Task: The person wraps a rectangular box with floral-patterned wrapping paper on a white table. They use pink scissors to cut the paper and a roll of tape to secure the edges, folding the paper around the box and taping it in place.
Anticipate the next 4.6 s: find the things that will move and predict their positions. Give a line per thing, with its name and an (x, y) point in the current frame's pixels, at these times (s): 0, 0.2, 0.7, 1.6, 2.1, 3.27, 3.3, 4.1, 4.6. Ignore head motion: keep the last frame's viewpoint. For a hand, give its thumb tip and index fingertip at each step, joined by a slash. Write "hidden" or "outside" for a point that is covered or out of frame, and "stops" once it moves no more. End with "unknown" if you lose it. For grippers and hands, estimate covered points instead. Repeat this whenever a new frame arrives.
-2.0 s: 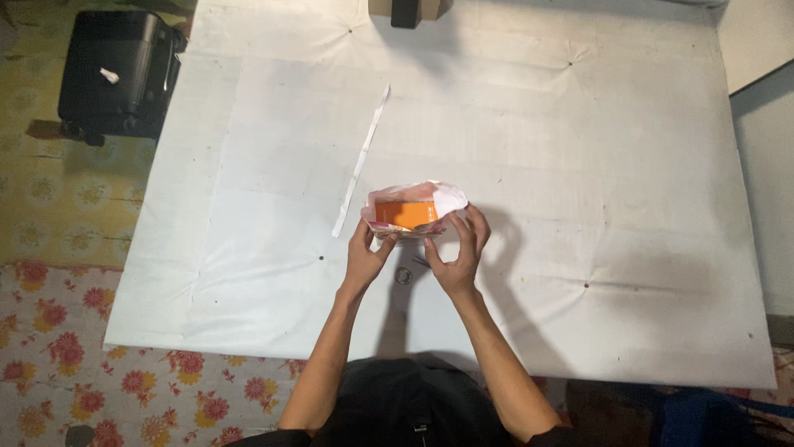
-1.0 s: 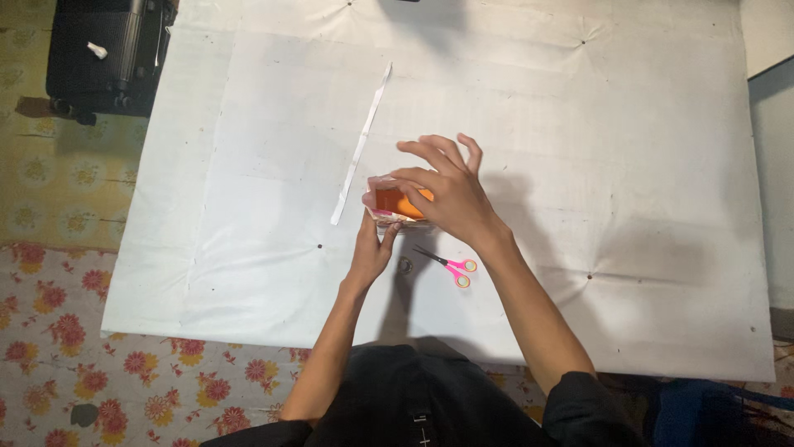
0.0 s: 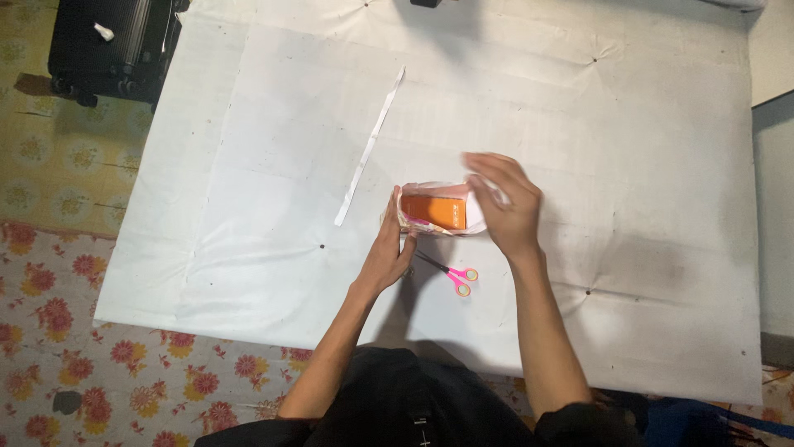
orange box wrapped in floral paper: (437, 211) (435, 208) (427, 203) stops
left hand: (415, 231)/(397, 189) (411, 226)/(397, 191) (410, 220)/(384, 186) (400, 214)/(388, 190) (393, 208)/(390, 201) (386, 200)/(392, 184) (385, 200)/(394, 182) (402, 196)/(406, 185) (376, 204)/(370, 177)
right hand: (476, 182)/(474, 165) (498, 218)/(517, 198) (440, 222)/(448, 207) (440, 213)/(453, 199) (439, 213)/(449, 199) (439, 214)/(449, 199) (439, 214)/(449, 199) (392, 250)/(405, 224) (402, 253)/(404, 220)

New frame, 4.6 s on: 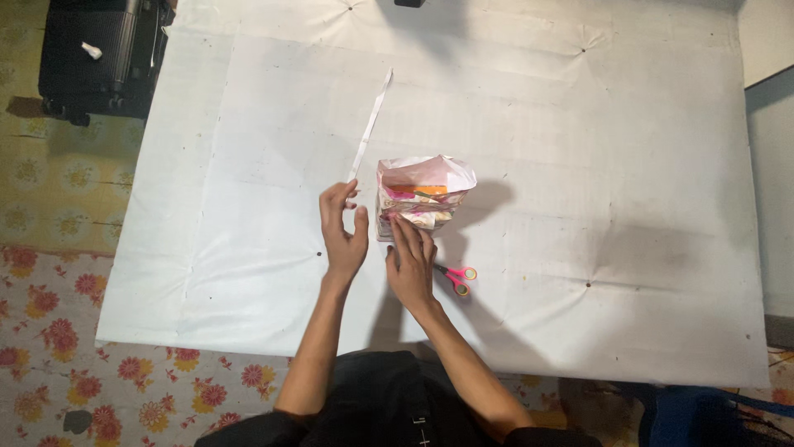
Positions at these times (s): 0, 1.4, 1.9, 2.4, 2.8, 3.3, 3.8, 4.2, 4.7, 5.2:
orange box wrapped in floral paper: (419, 199) (412, 190) (412, 190) (412, 191) (413, 192) (406, 196) (399, 190) (394, 188) (386, 219) (390, 217)
left hand: (363, 205)/(355, 178) (399, 213)/(374, 179) (397, 209)/(376, 181) (398, 208)/(375, 180) (399, 208)/(376, 181) (392, 199)/(373, 176) (388, 165)/(374, 157) (386, 149)/(372, 149) (379, 182)/(364, 186) (380, 194)/(362, 193)
right hand: (394, 253)/(394, 219) (434, 220)/(446, 202) (430, 212)/(444, 199) (429, 206)/(442, 202) (431, 207)/(445, 205) (424, 196)/(440, 200) (416, 172)/(430, 180) (410, 159)/(424, 169) (400, 190)/(414, 203) (406, 195)/(415, 205)

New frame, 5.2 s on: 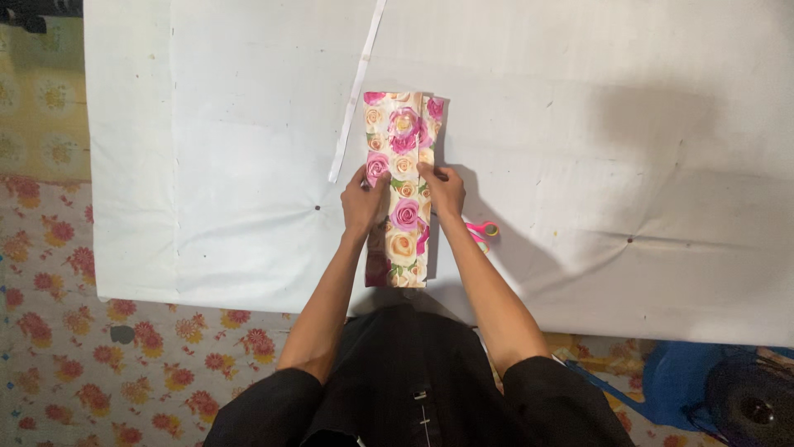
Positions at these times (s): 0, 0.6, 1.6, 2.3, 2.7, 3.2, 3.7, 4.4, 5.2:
orange box wrapped in floral paper: (401, 190) (399, 168) (406, 180) (415, 199) stops
small roll of tape: (417, 294) (417, 294) (417, 294) (434, 327) (445, 337) (453, 300) (440, 215) (430, 176) (443, 172)
left hand: (387, 174)/(366, 166) (385, 172)/(363, 154) (398, 278)/(398, 261) (420, 324)/(415, 308) (431, 334)/(430, 318) (433, 288)/(433, 270) (429, 215)/(437, 198) (418, 174)/(419, 180) (421, 172)/(417, 172)
right hand: (420, 167)/(431, 174) (429, 171)/(430, 164) (442, 262)/(445, 251) (442, 306)/(443, 297) (448, 310)/(449, 300) (456, 271)/(453, 259) (445, 202)/(444, 196) (436, 184)/(437, 178) (433, 176)/(435, 175)

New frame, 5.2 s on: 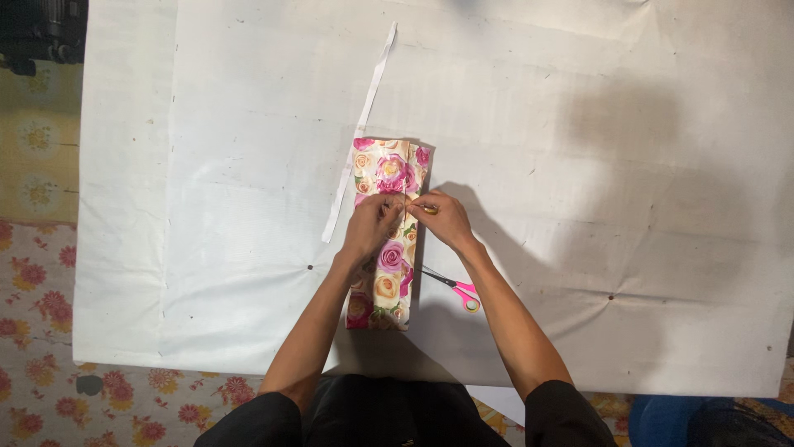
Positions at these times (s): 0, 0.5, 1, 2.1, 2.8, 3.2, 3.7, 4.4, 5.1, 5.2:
pink scissors: (455, 287) (455, 287) (455, 287) (455, 287) (455, 287) (455, 287) (446, 277) (465, 279) (419, 259) (417, 257)
left hand: (399, 207)/(395, 205) (392, 222)/(391, 202) (391, 221)/(389, 200) (391, 220)/(391, 202) (390, 226)/(402, 205) (388, 226)/(400, 205) (413, 260)/(422, 234) (438, 287)/(449, 263) (411, 214)/(416, 191) (415, 216)/(417, 191)
right hand: (410, 209)/(413, 207) (409, 208)/(414, 208) (401, 206)/(410, 204) (408, 212)/(421, 192) (420, 213)/(418, 198) (426, 222)/(428, 200) (441, 273)/(445, 257) (464, 297)/(470, 281) (414, 277)/(424, 260) (412, 275)/(422, 259)

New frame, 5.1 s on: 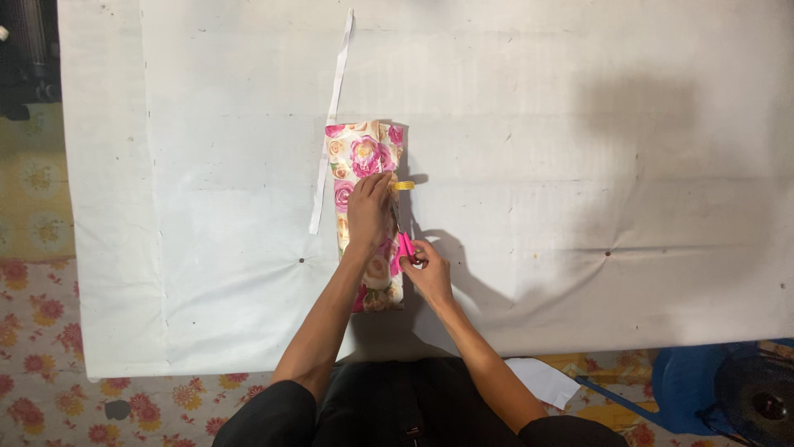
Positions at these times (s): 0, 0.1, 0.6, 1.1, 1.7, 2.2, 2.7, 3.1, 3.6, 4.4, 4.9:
pink scissors: (404, 241) (402, 239) (397, 234) (397, 234) (442, 251) (457, 243) (458, 260) stops
small roll of tape: (403, 185) (403, 186) (404, 185) (403, 184) (434, 215) (433, 242) (434, 246) (434, 249) stops
left hand: (388, 197)/(390, 173) (393, 198)/(391, 173) (395, 195)/(396, 179) (393, 192)/(396, 176) (422, 224)/(426, 209) (429, 250)/(427, 233) (382, 212)/(380, 187) (384, 210)/(379, 188) (332, 196)/(321, 181) (341, 194)/(334, 178) (344, 194)/(336, 180)
right hand: (401, 259)/(411, 242) (400, 257)/(408, 241) (395, 251)/(403, 236) (395, 251)/(402, 236) (442, 269)/(450, 251) (460, 260)/(465, 246) (410, 227)/(389, 192) (405, 223)/(384, 189) (395, 196)/(405, 176) (386, 191)/(390, 194) (392, 187)/(391, 186)

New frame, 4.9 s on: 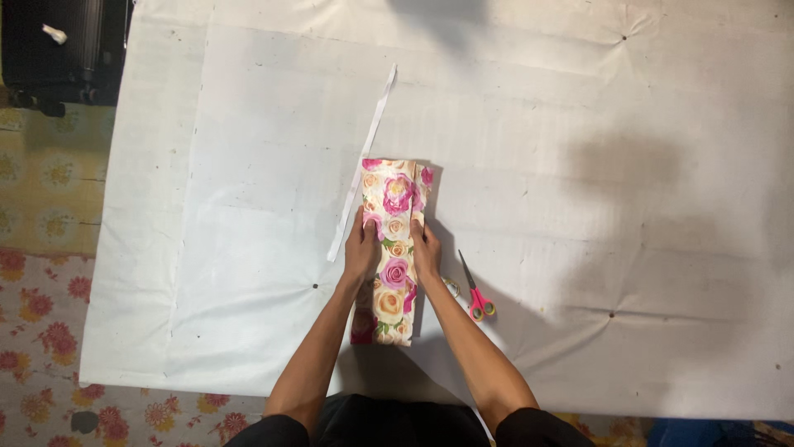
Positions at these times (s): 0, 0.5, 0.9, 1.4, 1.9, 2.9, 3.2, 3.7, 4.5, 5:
orange box wrapped in floral paper: (391, 251) (405, 218) (411, 219) (422, 237) (412, 235) (402, 252) (410, 250) (411, 234) (416, 228) (403, 245)
left hand: (370, 222)/(362, 208) (376, 217)/(360, 185) (382, 236)/(365, 194) (385, 251)/(365, 209) (400, 255)/(360, 205) (398, 257)/(368, 211) (397, 262)/(369, 215) (400, 259)/(366, 209) (404, 248)/(368, 209) (398, 231)/(366, 213)
right hand: (414, 221)/(412, 220) (419, 221)/(436, 195) (418, 241)/(449, 201) (424, 261)/(474, 228) (420, 260)/(428, 256) (391, 210)/(374, 193) (372, 219)/(373, 202) (424, 199)/(420, 166) (433, 253)/(438, 237) (424, 243)/(425, 234)

